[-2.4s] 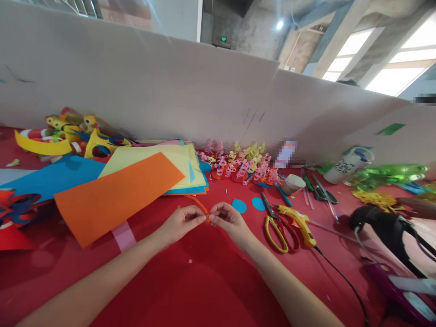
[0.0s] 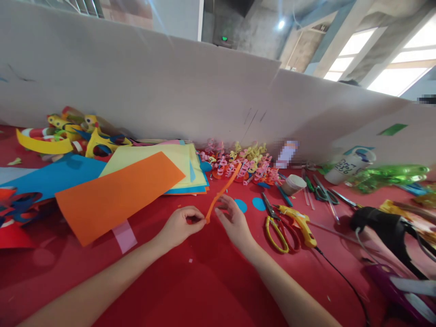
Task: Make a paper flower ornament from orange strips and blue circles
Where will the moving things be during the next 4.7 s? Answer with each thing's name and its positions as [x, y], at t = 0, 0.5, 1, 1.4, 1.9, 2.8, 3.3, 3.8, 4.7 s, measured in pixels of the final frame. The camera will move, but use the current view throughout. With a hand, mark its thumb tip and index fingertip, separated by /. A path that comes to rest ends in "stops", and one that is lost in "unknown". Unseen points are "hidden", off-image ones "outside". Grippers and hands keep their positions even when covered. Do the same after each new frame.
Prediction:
narrow orange paper strip: [221, 192] [212, 188] [205, 203] [209, 212] [208, 214] [205, 217] [211, 218] [209, 205] [199, 204]
right hand: [216, 210]/[216, 202] [210, 219]/[206, 218] [209, 219]/[209, 220] [210, 218]/[212, 211] [210, 221]/[208, 218] [209, 219]/[209, 217] [210, 217]/[214, 219] [218, 209]/[219, 208] [209, 220]/[205, 220]

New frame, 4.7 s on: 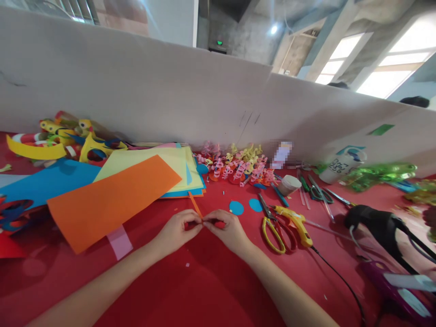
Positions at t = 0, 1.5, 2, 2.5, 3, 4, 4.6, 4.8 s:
narrow orange paper strip: [196, 207] [200, 219] [200, 224] [201, 226] [223, 225] [208, 197] [202, 208] [201, 210]
left hand: [202, 225]/[203, 229] [200, 216]/[200, 223] [200, 218]/[199, 228] [201, 218]/[200, 225] stops

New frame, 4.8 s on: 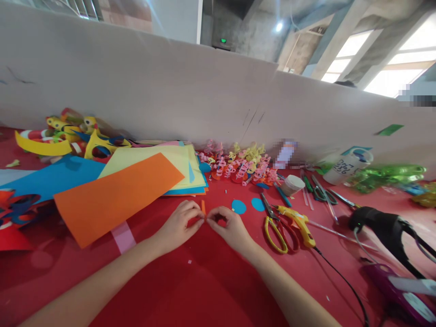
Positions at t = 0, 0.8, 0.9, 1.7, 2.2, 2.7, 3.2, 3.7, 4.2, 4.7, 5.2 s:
narrow orange paper strip: [203, 208] [193, 236] [192, 240] [202, 201] [208, 201] [211, 201] [203, 210] [206, 219] [196, 234] [197, 233] [199, 228]

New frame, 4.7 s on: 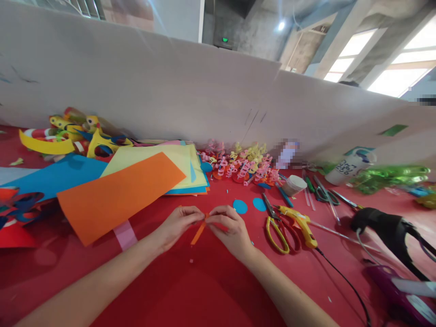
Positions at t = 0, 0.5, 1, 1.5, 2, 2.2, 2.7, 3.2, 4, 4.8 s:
narrow orange paper strip: [199, 232] [201, 227] [208, 210] [211, 208] [212, 211] [212, 210] [208, 211] [207, 226] [204, 231] [202, 225]
right hand: [211, 223]/[204, 223] [211, 223]/[207, 222] [210, 220]/[213, 215] [209, 218]/[212, 220] [211, 216]/[213, 217] [211, 216]/[214, 217] [211, 218]/[208, 218] [209, 223]/[210, 221] [208, 224]/[210, 220] [207, 226]/[204, 222]

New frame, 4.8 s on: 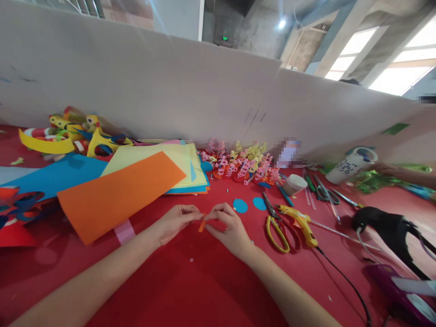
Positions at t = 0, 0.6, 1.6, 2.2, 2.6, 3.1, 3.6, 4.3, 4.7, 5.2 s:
narrow orange paper strip: [202, 224] [207, 213] [208, 214] [209, 214] [208, 216] [207, 218] [208, 218] [209, 215] [209, 218] [208, 219]
left hand: [205, 216]/[202, 221] [206, 216]/[207, 220] [204, 220]/[208, 223] [205, 218]/[208, 214] [208, 214]/[208, 214] [207, 215]/[208, 213] [209, 216]/[210, 214] [208, 214]/[207, 212] [209, 218]/[208, 217] [209, 219]/[207, 220]
right hand: [207, 225]/[204, 221] [209, 218]/[212, 215] [211, 216]/[210, 217] [213, 216]/[216, 210] [211, 218]/[213, 214] [210, 221]/[213, 216] [210, 220]/[213, 216] [213, 213]/[212, 214] [210, 217]/[212, 221] [211, 221]/[209, 223]

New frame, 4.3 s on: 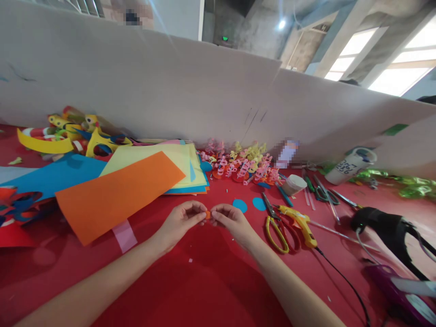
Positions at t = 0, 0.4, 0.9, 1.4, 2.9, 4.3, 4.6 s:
right hand: [213, 214]/[211, 215] [209, 218]/[211, 221] [210, 221]/[208, 223] [212, 218]/[207, 218] [216, 220]/[212, 222] [215, 217]/[212, 218] [216, 220]/[212, 221]

